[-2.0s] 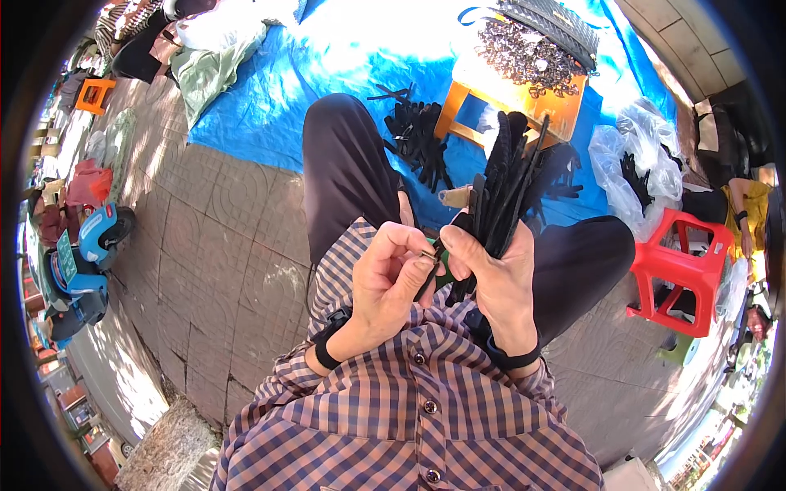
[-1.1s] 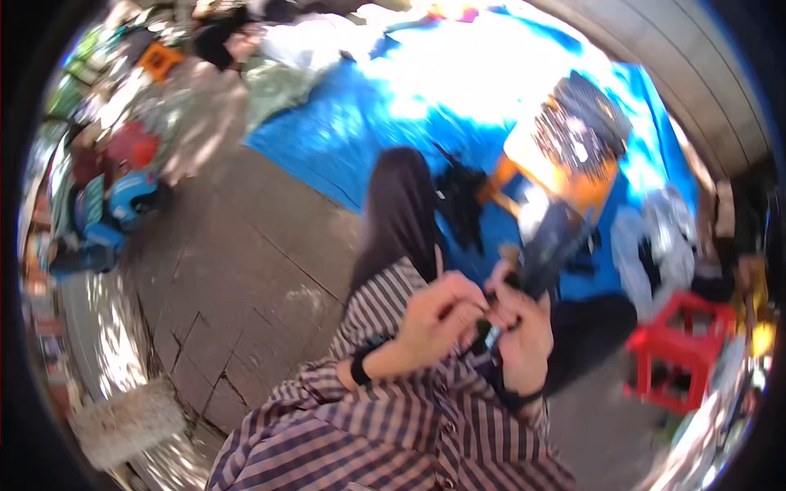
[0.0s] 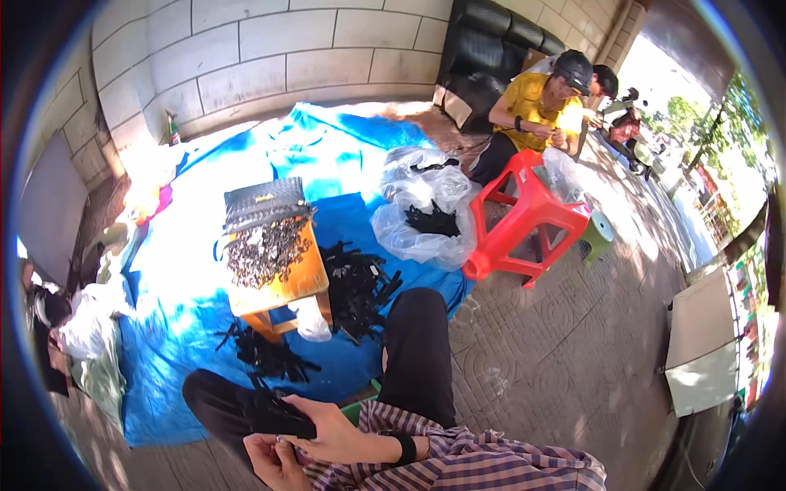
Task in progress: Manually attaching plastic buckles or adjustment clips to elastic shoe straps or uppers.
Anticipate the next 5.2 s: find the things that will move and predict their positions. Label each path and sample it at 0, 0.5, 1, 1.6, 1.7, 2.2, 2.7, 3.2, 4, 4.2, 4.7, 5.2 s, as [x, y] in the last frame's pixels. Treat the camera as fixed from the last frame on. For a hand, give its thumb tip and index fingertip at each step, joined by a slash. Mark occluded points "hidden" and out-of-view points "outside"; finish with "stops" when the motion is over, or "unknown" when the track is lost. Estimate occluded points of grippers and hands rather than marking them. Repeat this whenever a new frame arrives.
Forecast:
bundle of black straps: [278, 414] [298, 380] [303, 374] [291, 378] [291, 381] [305, 369] [293, 372] [293, 382] [298, 384] [300, 386] [303, 380] [305, 369]
black strap with buckle: hidden hidden hidden [307, 419] [307, 421] [299, 419] [291, 417] [283, 415] [285, 415] [290, 417] [303, 422] [303, 412]
left hand: [278, 439]/[272, 435] [293, 428]/[289, 424] [291, 421]/[307, 414] [294, 439]/[289, 429] [296, 439]/[291, 430] [304, 437]/[317, 433] [285, 433]/[287, 422] [291, 431]/[305, 427] [307, 428]/[292, 426] [310, 428]/[296, 430] [308, 426]/[316, 436] [302, 424]/[316, 413]
right hand: [288, 439]/[278, 398] [285, 423]/[294, 398] [297, 404]/[298, 394] [294, 402]/[292, 404] [293, 408]/[289, 406] [287, 397]/[285, 393] [281, 394]/[283, 392] [287, 411]/[289, 407] [297, 419]/[300, 413] [300, 420]/[302, 413] [297, 411]/[300, 404] [296, 385]/[296, 391]

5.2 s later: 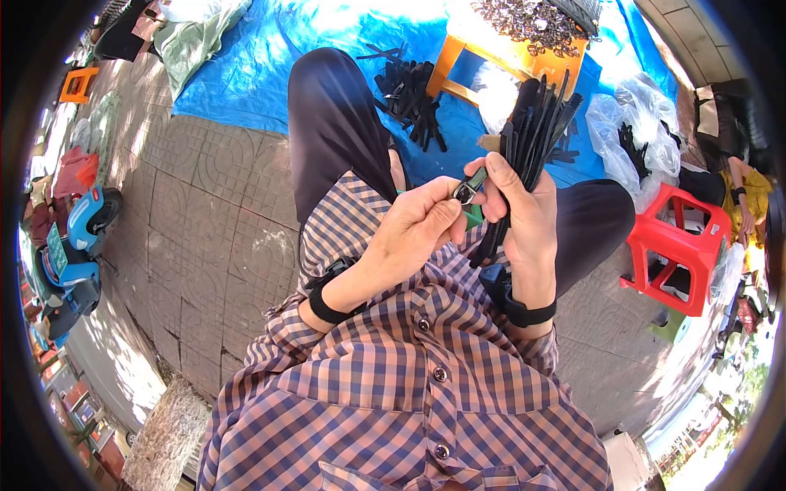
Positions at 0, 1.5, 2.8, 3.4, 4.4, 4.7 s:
bundle of black straps: [526, 150] [465, 132] [572, 88] [537, 35] [538, 112] [535, 130]
single black strap: hidden hidden [434, 129] [443, 137] [462, 154] [463, 168]
left hand: [459, 198]/[480, 200] [449, 132]/[465, 120] [421, 148]/[427, 157] [429, 157]/[433, 162] [440, 176]/[450, 144] [440, 184]/[451, 160]
right hand: [501, 153]/[482, 157] [455, 168]/[468, 150] [552, 79]/[549, 88] [530, 57]/[543, 54] [499, 130]/[501, 132] [492, 152]/[494, 148]

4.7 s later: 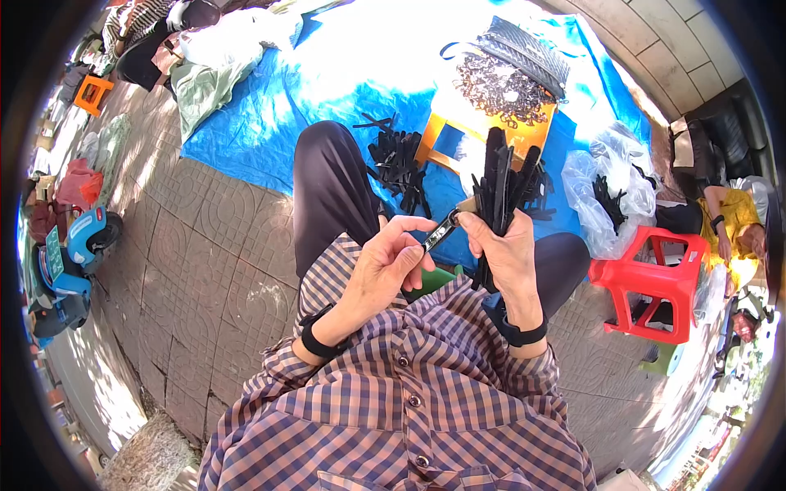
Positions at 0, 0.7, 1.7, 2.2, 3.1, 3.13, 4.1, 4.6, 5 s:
bundle of black straps: [499, 196] [475, 227] [498, 233] [478, 218] [489, 219] [488, 220] [492, 223] [482, 224] [521, 229]
single black strap: [440, 232] [443, 247] [428, 272] [431, 256] [420, 261] [419, 263] [429, 258] [433, 266] [436, 272]
left hand: [420, 245]/[430, 226] [427, 254]/[438, 239] [441, 274]/[429, 263] [424, 260]/[415, 261] [429, 266]/[421, 264] [428, 265]/[420, 263] [438, 265]/[433, 264] [428, 265]/[425, 260] [442, 277]/[437, 266]
right hand: [463, 217]/[465, 214] [454, 246]/[450, 245] [458, 249]/[464, 231] [446, 238]/[447, 226] [450, 238]/[452, 245] [449, 237]/[450, 245] [453, 234]/[453, 240] [446, 237]/[447, 243] [468, 243]/[471, 246]

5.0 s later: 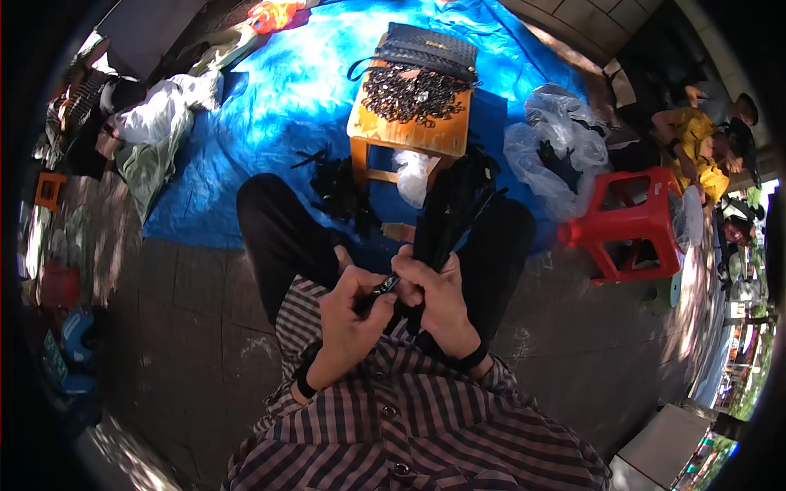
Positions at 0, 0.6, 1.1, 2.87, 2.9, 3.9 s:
bundle of black straps: [442, 227] [415, 229] [417, 221] [384, 221] [383, 223] [384, 237]
single black strap: [376, 292] [380, 308] [381, 309] [355, 285] stops
small metal buckle: [389, 284] [379, 290] hidden [361, 279] [359, 279] [355, 290]
left hand: [386, 295]/[377, 286] [365, 280]/[384, 280] [378, 285]/[400, 293] [358, 282]/[354, 273] [359, 285]/[353, 273] [354, 287]/[353, 283]
right hand: [395, 257]/[400, 259] [377, 274]/[380, 261] [383, 254]/[389, 257] [357, 262]/[358, 244] [357, 260]/[357, 243] [362, 272]/[360, 259]

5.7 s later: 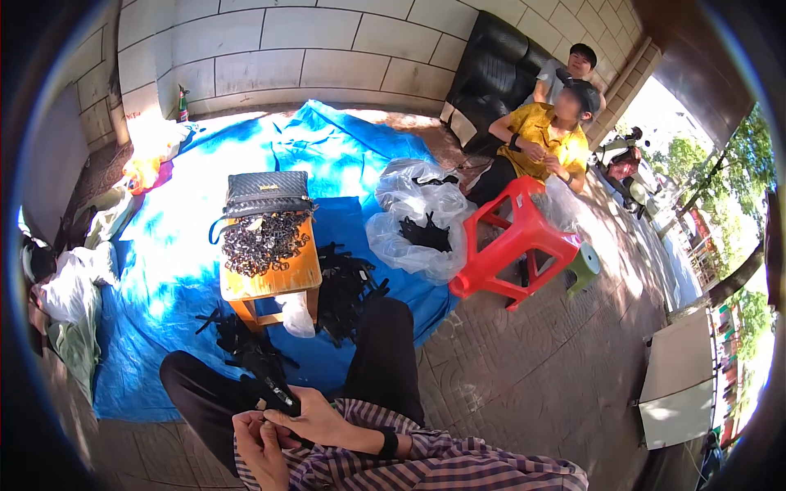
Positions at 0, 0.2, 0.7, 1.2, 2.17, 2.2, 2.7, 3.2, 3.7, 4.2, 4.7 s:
bundle of black straps: [273, 387] [274, 385] [269, 388] [288, 377] [305, 353] [305, 355] [291, 368] [304, 357] [276, 366] [285, 371] [288, 359]
single black strap: hidden hidden hidden hidden [283, 424] [277, 419] [295, 408] [309, 408] [272, 405] [283, 407] [284, 409]
small metal buckle: hidden hidden hidden hidden [283, 406] [278, 407] [293, 418] [283, 416] [272, 414] [281, 417] [282, 415]
left hand: [264, 420]/[264, 420] [265, 422]/[263, 423] [262, 426]/[261, 425] [283, 416]/[275, 415] [274, 424]/[278, 419] [274, 425]/[275, 421] [285, 426]/[290, 426] [301, 427]/[317, 430] [266, 423]/[280, 423] [276, 422]/[293, 430] [281, 423]/[299, 423]
right hand: [269, 412]/[269, 405] [270, 413]/[270, 407] [266, 413]/[268, 410] [281, 404]/[284, 407] [287, 389]/[283, 384] [289, 383]/[285, 379] [285, 394]/[288, 395] [292, 380]/[287, 372] [274, 384]/[264, 384] [273, 391]/[268, 386] [275, 390]/[275, 384]

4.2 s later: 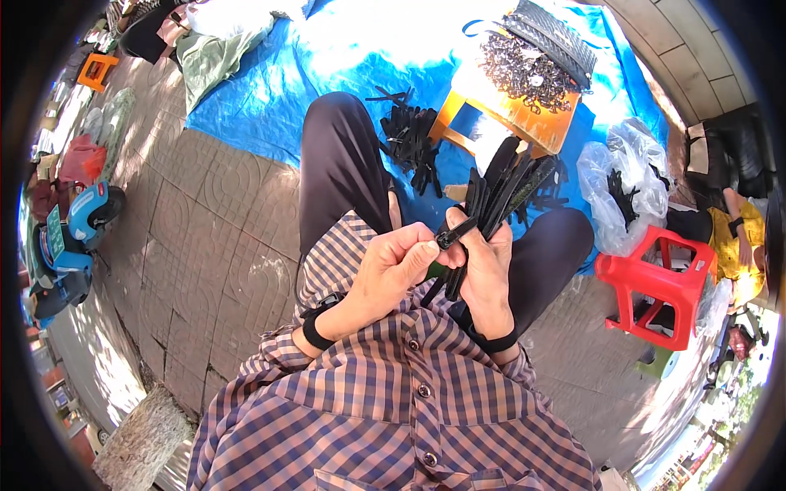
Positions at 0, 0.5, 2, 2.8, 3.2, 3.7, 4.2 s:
bundle of black straps: [491, 203] [506, 195] [481, 195] [469, 190] [479, 199] [481, 191] [450, 190]
left hand: [435, 244]/[441, 265] [440, 249]/[452, 263] [220, 146]/[214, 123] outside outside [300, 194]/[320, 182] [448, 259]/[446, 274]
right hand: [459, 210]/[455, 200] [461, 210]/[464, 204] [444, 219]/[451, 206] [433, 223]/[427, 209] [444, 219]/[439, 213] [446, 215]/[447, 197] [432, 220]/[437, 200]

